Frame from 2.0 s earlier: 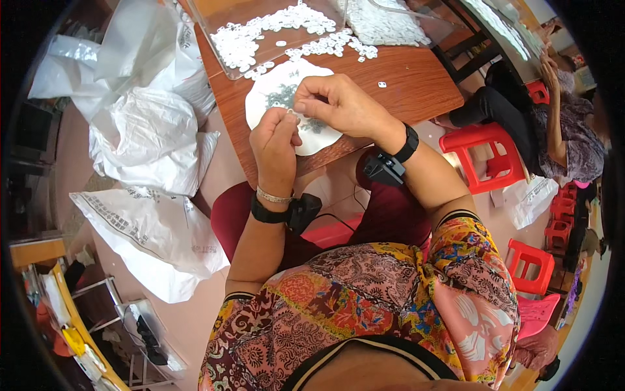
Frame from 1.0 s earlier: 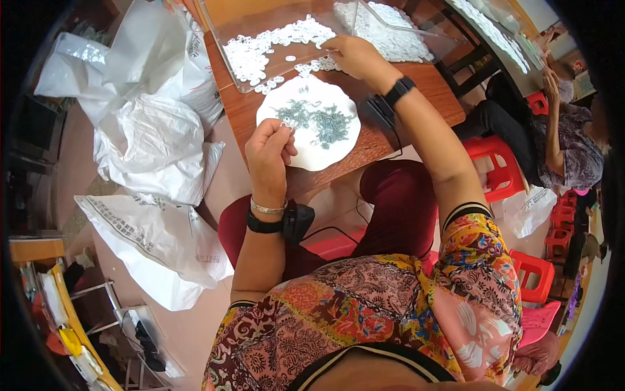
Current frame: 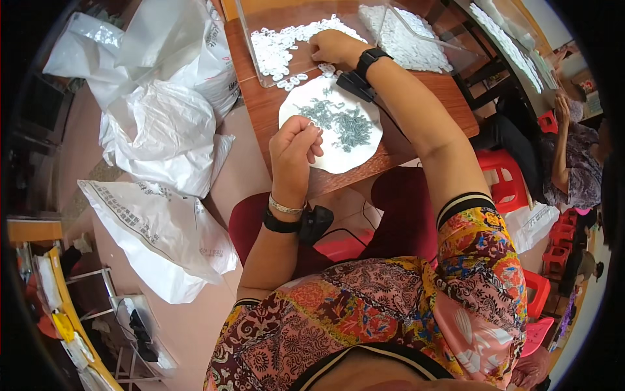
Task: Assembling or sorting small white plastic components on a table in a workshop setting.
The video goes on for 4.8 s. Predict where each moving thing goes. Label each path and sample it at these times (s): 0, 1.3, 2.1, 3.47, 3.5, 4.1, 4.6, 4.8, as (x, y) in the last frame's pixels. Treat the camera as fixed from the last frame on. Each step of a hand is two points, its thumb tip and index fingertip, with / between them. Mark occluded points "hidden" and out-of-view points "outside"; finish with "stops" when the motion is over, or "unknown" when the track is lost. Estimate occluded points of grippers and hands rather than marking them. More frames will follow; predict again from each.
white oval plastic shell: hidden (327, 108) (330, 113) (325, 123) (324, 123) (328, 128) stops
right hand: (316, 56)/(315, 52) (335, 111)/(328, 105) (339, 115)/(331, 107) (336, 123)/(328, 115) (335, 124)/(328, 116) (334, 139)/(326, 121) (328, 138)/(323, 120) (326, 139)/(322, 126)

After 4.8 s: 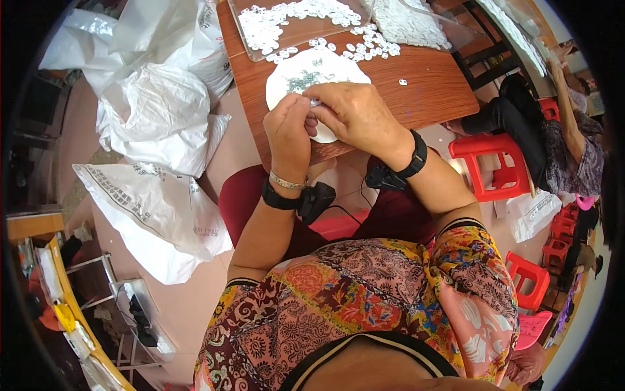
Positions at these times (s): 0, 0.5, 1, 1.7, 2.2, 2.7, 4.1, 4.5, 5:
small white plastic insert: (311, 102) (311, 101) outside hidden hidden hidden hidden hidden hidden
white oval plastic shell: (315, 103) (315, 101) outside hidden hidden hidden hidden hidden hidden
left hand: (303, 98)/(316, 109) (301, 96)/(313, 110) (281, 96)/(295, 105) (276, 93)/(292, 100) (272, 91)/(288, 99) (285, 96)/(296, 103) (289, 186)/(281, 173) (372, 114)/(373, 112) (369, 104)/(372, 111)
right hand: (316, 109)/(311, 96) (314, 109)/(309, 93) outside (343, 32)/(344, 27) (340, 46)/(340, 41) (328, 50)/(331, 44) (356, 59)/(350, 57) (370, 97)/(367, 95) (374, 99)/(358, 90)

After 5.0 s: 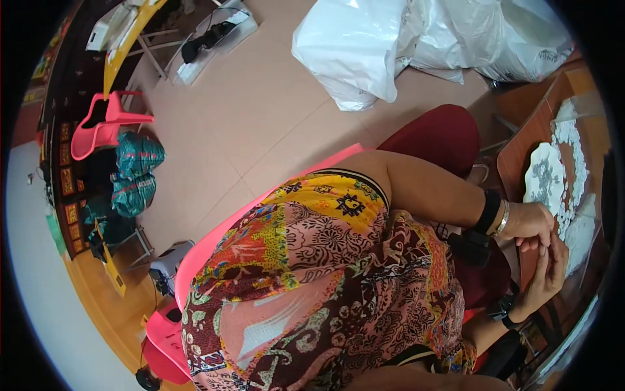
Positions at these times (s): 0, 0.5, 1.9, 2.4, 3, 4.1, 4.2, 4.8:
small white plastic insert: hidden hidden (555, 181) (555, 196) (552, 199) (550, 198) (550, 199) (549, 194)
left hand: (543, 245)/(538, 248) (551, 197)/(546, 199) (554, 179)/(548, 184) (555, 194)/(549, 199) (551, 198)/(545, 202) (549, 198)/(543, 201) (549, 199)/(542, 201) (547, 192)/(540, 195)
right hand: (546, 249)/(552, 235) (564, 228)/(568, 220) (554, 201)/(548, 202) (558, 201)/(553, 195) (557, 204)/(549, 206) (557, 204)/(549, 208) (557, 204)/(548, 208) (555, 201)/(547, 203)

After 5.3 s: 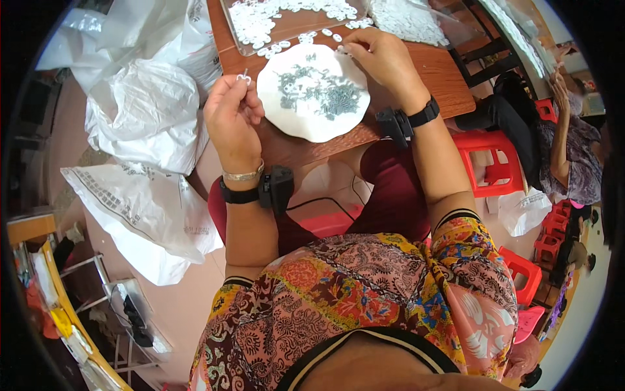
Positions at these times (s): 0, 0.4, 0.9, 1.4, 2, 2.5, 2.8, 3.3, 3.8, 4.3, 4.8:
small white plastic insert: (244, 79) (255, 82) (273, 83) (293, 86) (306, 90) (305, 89) (308, 87) (311, 89) (316, 95) (335, 52) hidden
white oval plastic shell: hidden hidden (342, 39) (305, 82) (312, 76) (307, 84) (315, 86) (318, 92) (321, 95) (339, 50) hidden
left hand: (237, 80)/(248, 84) (249, 82)/(259, 88) (265, 82)/(274, 90) (287, 87)/(299, 90) (303, 91)/(310, 100) (304, 92)/(311, 102) (304, 91)/(315, 100) (307, 90)/(320, 100) (306, 91)/(318, 104) (279, 87)/(294, 98) (225, 84)/(245, 86)
right hand: (352, 47)/(352, 41) (346, 33)/(349, 30) (340, 36)/(338, 33) (313, 79)/(309, 75) (322, 75)/(315, 70) (319, 89)/(314, 80) (318, 96)/(314, 82) (318, 101)/(310, 82) (320, 101)/(312, 88) (338, 55)/(336, 39) (357, 4)/outside

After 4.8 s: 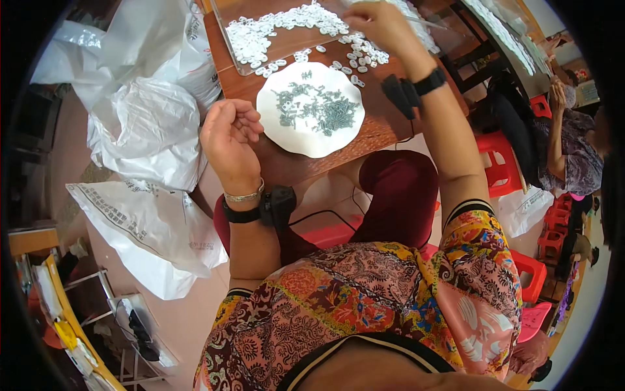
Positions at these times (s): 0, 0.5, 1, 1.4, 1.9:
small white plastic insert: hidden hidden hidden (315, 57) (286, 102)
left hand: (227, 103)/(247, 104) (226, 103)/(247, 105) (234, 101)/(254, 104) (243, 98)/(261, 102) (283, 106)/(289, 113)
right hand: (351, 19)/(351, 12) (339, 65)/(338, 56) (342, 65)/(342, 62) (322, 57)/(320, 57) (289, 102)/(289, 100)

